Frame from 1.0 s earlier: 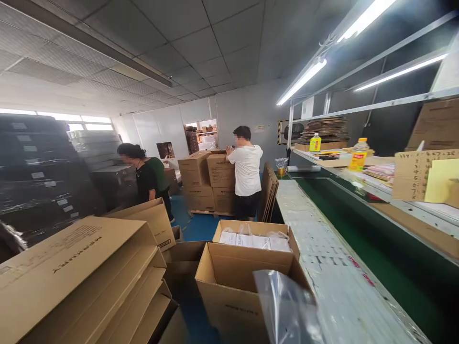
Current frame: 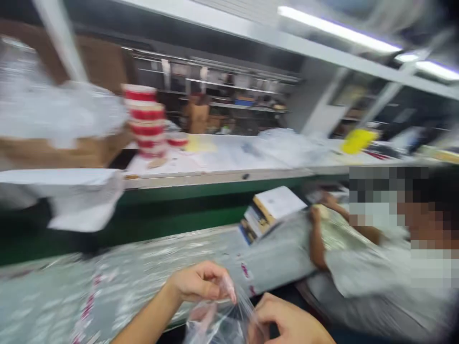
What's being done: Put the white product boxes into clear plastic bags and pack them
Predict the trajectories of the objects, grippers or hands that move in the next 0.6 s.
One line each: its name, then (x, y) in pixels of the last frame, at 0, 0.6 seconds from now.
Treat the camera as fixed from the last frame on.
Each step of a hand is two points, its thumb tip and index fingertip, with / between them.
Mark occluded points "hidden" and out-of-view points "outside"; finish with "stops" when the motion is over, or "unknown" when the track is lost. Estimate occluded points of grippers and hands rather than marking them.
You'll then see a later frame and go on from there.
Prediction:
clear plastic bag: (222, 320) (292, 256)
left hand: (213, 293)/(224, 296) (264, 227)/(260, 235)
right hand: outside (335, 247)/(330, 254)

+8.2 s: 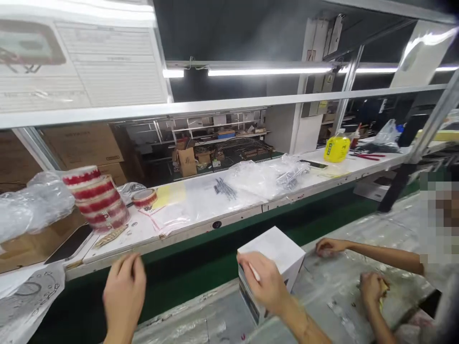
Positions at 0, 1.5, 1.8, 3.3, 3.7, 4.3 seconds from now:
clear plastic bag: (201, 201) outside outside (304, 270) (307, 298) (309, 274)
right hand: (245, 263)/(235, 261) outside outside (343, 262)/(334, 264) (383, 307)/(372, 315) (334, 247)/(330, 255)

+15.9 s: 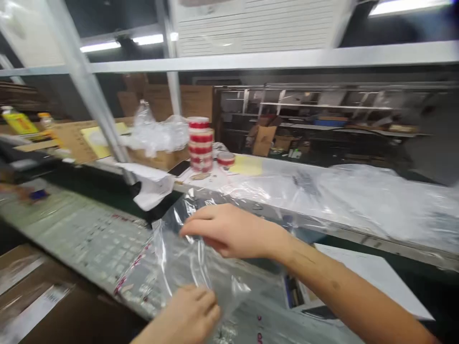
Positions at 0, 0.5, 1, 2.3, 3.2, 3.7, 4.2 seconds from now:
clear plastic bag: (215, 248) outside outside outside outside outside outside
left hand: (221, 310)/(211, 319) (117, 331)/(128, 313) outside (360, 331)/(341, 325) (283, 271)/(274, 268) outside outside
right hand: (209, 239)/(178, 242) (187, 321)/(177, 317) outside (357, 324)/(357, 331) outside outside outside

